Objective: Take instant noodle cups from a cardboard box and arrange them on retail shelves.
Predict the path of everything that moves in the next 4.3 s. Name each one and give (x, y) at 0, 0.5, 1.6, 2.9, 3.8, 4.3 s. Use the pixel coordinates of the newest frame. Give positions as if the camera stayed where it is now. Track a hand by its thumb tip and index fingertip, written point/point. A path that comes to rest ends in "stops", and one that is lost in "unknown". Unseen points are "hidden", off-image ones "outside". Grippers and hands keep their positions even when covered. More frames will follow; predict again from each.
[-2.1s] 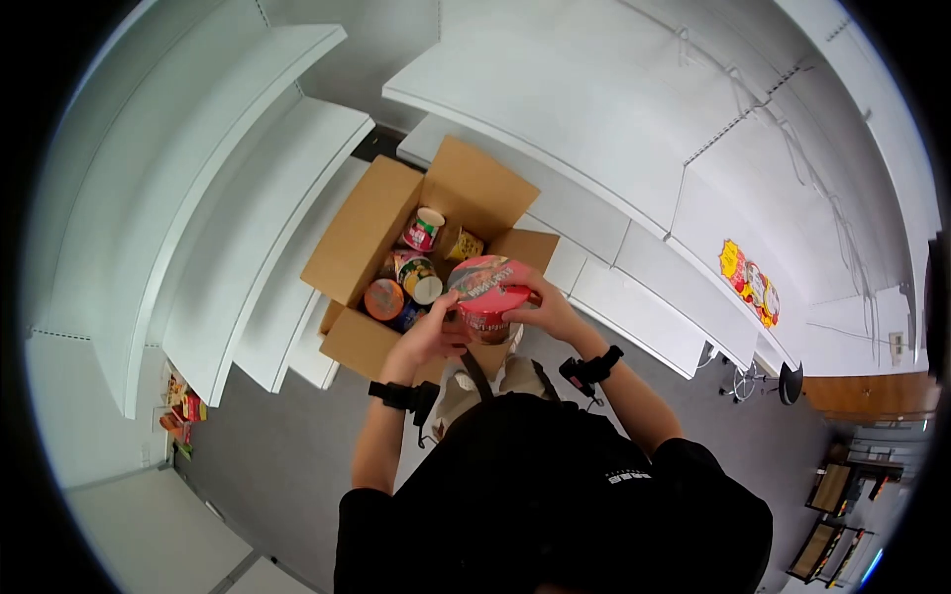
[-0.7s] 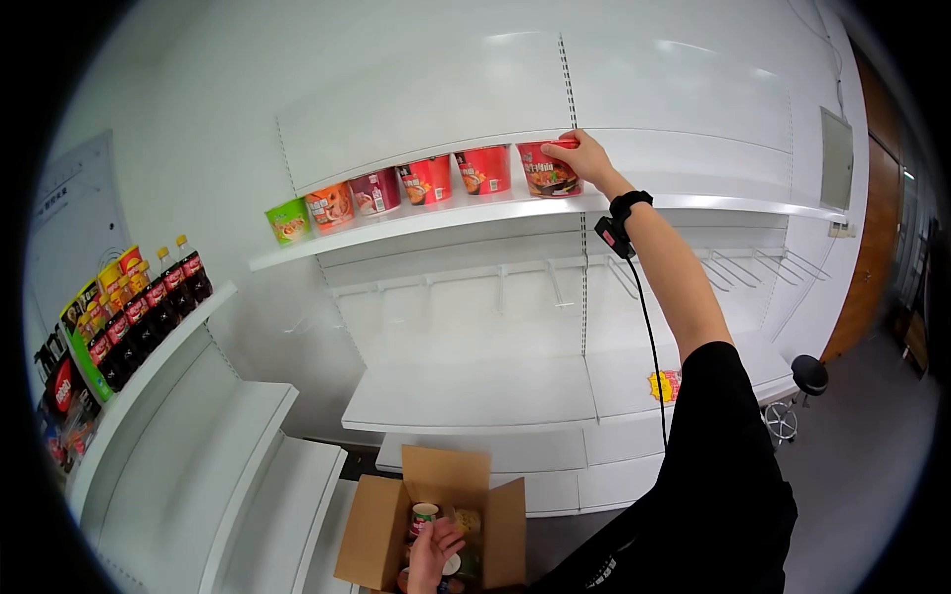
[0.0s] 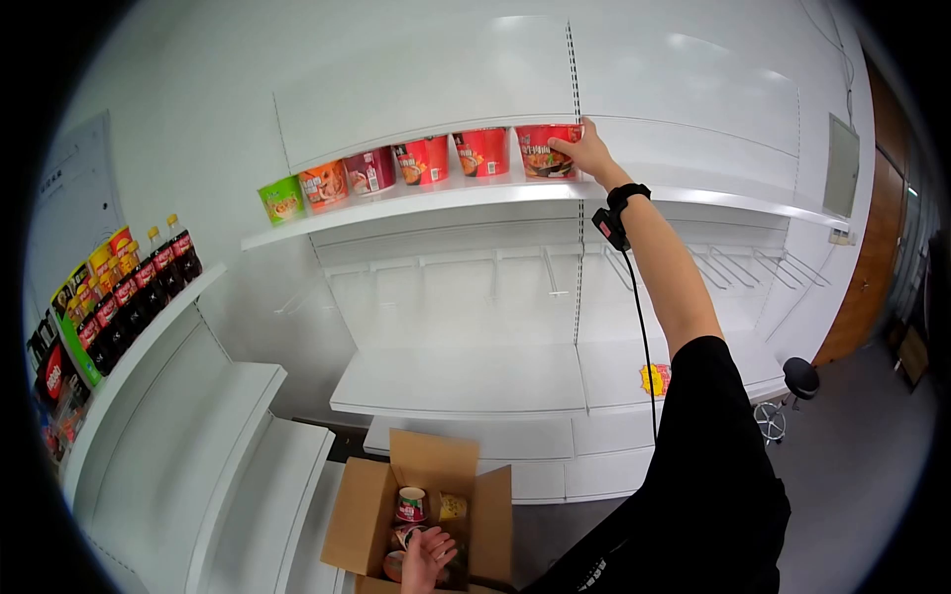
dark green noodle bowl: (426, 543) (426, 543) (426, 543) (436, 512) (505, 452) (633, 153)
left hand: (412, 531)/(437, 531) (415, 566)/(437, 567) (423, 543)/(425, 559) (440, 519)/(412, 520) (465, 533)/(434, 512) (487, 486)/(466, 466)
right hand: (550, 140)/(581, 121) (555, 351)/(552, 344) (497, 472)/(494, 478) (471, 467)/(467, 474) (527, 448)/(526, 426) (655, 153)/(658, 132)

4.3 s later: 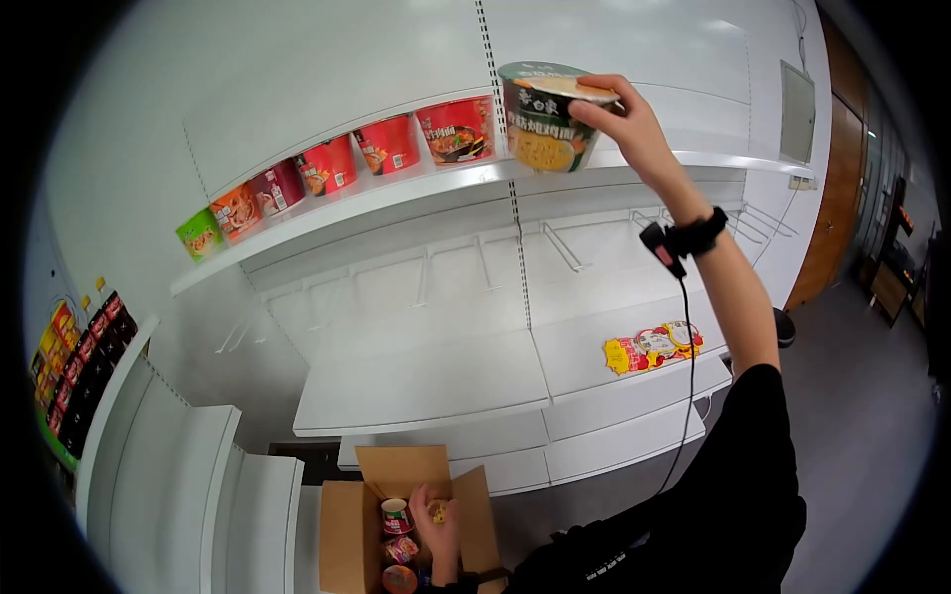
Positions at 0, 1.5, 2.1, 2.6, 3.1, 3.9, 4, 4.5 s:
left hand: (452, 505)/(425, 489) (438, 544)/(411, 536) (410, 592)/(402, 591) outside (411, 575)/(416, 581) (395, 556)/(393, 561) (396, 558)/(395, 563) (392, 546)/(394, 555)
right hand: (576, 113)/(581, 88) (561, 100)/(578, 82) (506, 460)/(494, 467) (493, 486)/(488, 494) (447, 478)/(444, 487) (467, 467)/(465, 478) (477, 465)/(474, 475) (480, 471)/(478, 482)

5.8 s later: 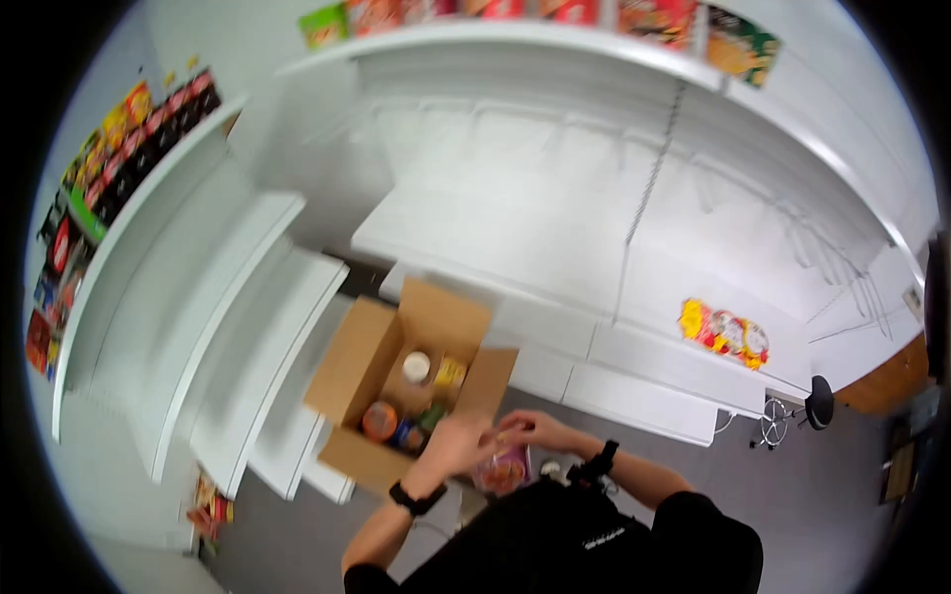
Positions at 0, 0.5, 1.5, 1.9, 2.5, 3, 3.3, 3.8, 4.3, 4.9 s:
purple noodle bowl: (502, 462) (772, 259) (801, 92) stops
dark green noodle bowl: (432, 417) (432, 417) (432, 417) (432, 417) (432, 417) (432, 417) (432, 417) (432, 417) (430, 414) (416, 398)
left hand: (494, 440)/(486, 433) (521, 376)/(521, 375) (502, 407)/(500, 408) (501, 413)/(502, 414) (408, 474)/(416, 475) (383, 479)/(389, 480) (407, 449)/(412, 454) (418, 430)/(419, 441) (423, 421)/(425, 428) (405, 405)/(400, 412)
right hand: (510, 440)/(503, 429) (823, 281)/(816, 230) (822, 81)/(824, 80) (836, 88)/(846, 78) (588, 313)/(570, 321) (478, 364)/(470, 374) (490, 366)/(483, 374) (468, 344)/(464, 354) (526, 333)/(523, 342) (516, 395)/(512, 403)

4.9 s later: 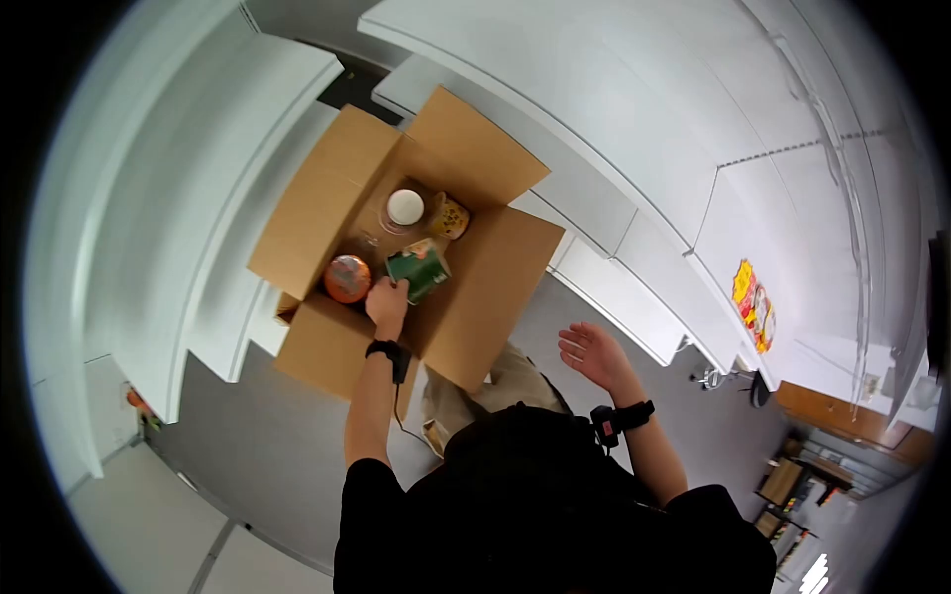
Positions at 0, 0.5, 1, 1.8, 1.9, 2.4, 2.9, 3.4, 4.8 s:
dark green noodle bowl: (418, 269) (492, 346) (660, 412) hidden hidden hidden hidden hidden hidden
left hand: (403, 282)/(393, 289) (449, 376)/(435, 377) (671, 412)/(683, 403) (740, 401)/(746, 387) (741, 407)/(746, 394) (774, 426)/(780, 410) (766, 419)/(773, 403) (733, 418)/(738, 401) (393, 343)/(393, 335)
right hand: (587, 324)/(574, 329) (552, 369)/(533, 330) (724, 399)/(687, 368) unknown

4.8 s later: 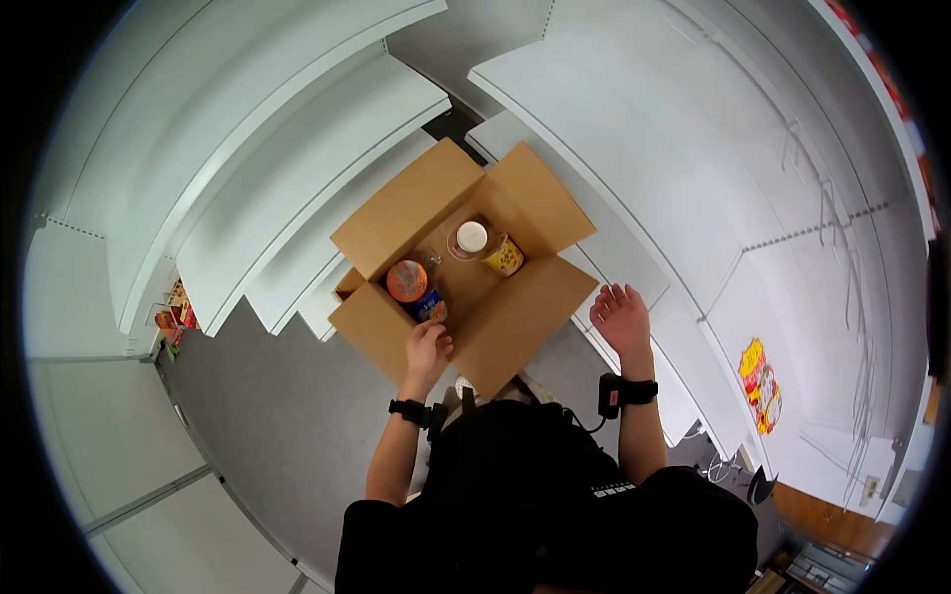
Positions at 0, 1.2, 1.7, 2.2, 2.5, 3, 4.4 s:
blue noodle bowl: (429, 306) (440, 310) (474, 269) (534, 369) (609, 414) (706, 476) hidden
left hand: (437, 325)/(438, 321) (426, 300)/(430, 302) (453, 286)/(452, 297) (488, 376)/(481, 392) (549, 417)/(549, 402) (686, 493)/(688, 457) (772, 478)/(781, 455)
right hand: (626, 288)/(614, 289) (591, 249)/(581, 254) (523, 287)/(524, 257) (540, 415)/(558, 358) (635, 441)/(646, 393) (729, 495)/(735, 462) unknown

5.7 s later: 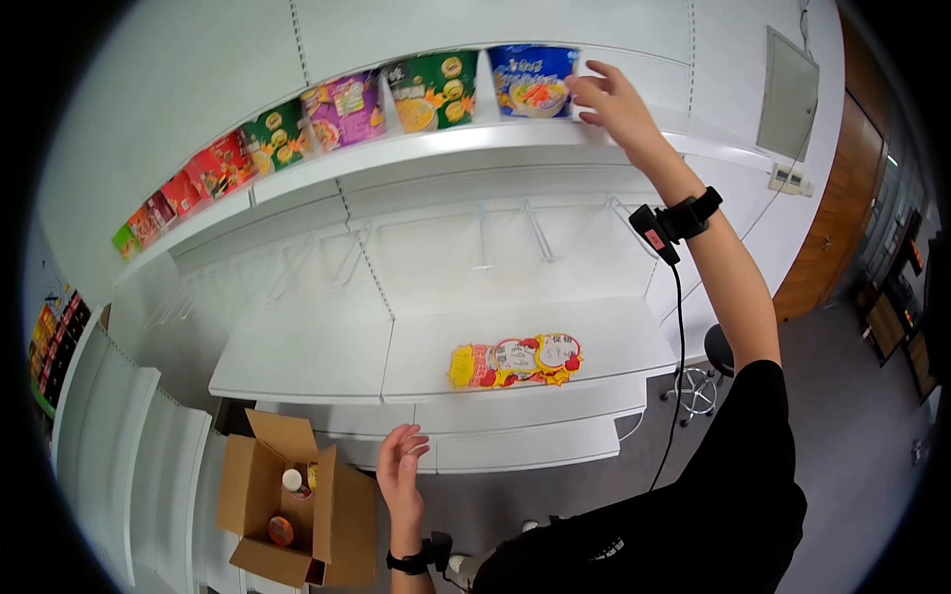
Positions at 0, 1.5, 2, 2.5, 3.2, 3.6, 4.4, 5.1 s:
orange noodle bowl: (281, 530) (281, 530) (281, 530) (281, 530) (285, 532) (278, 523) (247, 480) (279, 549)
left hand: (409, 454)/(404, 428) (266, 546)/(275, 544) (279, 525)/(286, 527) (282, 524)/(291, 527) (292, 538)/(300, 539) (289, 531)/(292, 531) (247, 498)/(248, 505) (273, 561)/(278, 552)
right hand: (570, 81)/(589, 67) (298, 457)/(298, 463) (274, 426)/(275, 432) (304, 436)/(304, 442) (298, 447)/(297, 453) (297, 449)/(296, 457) (272, 496)/(261, 463) (300, 548)/(299, 522)

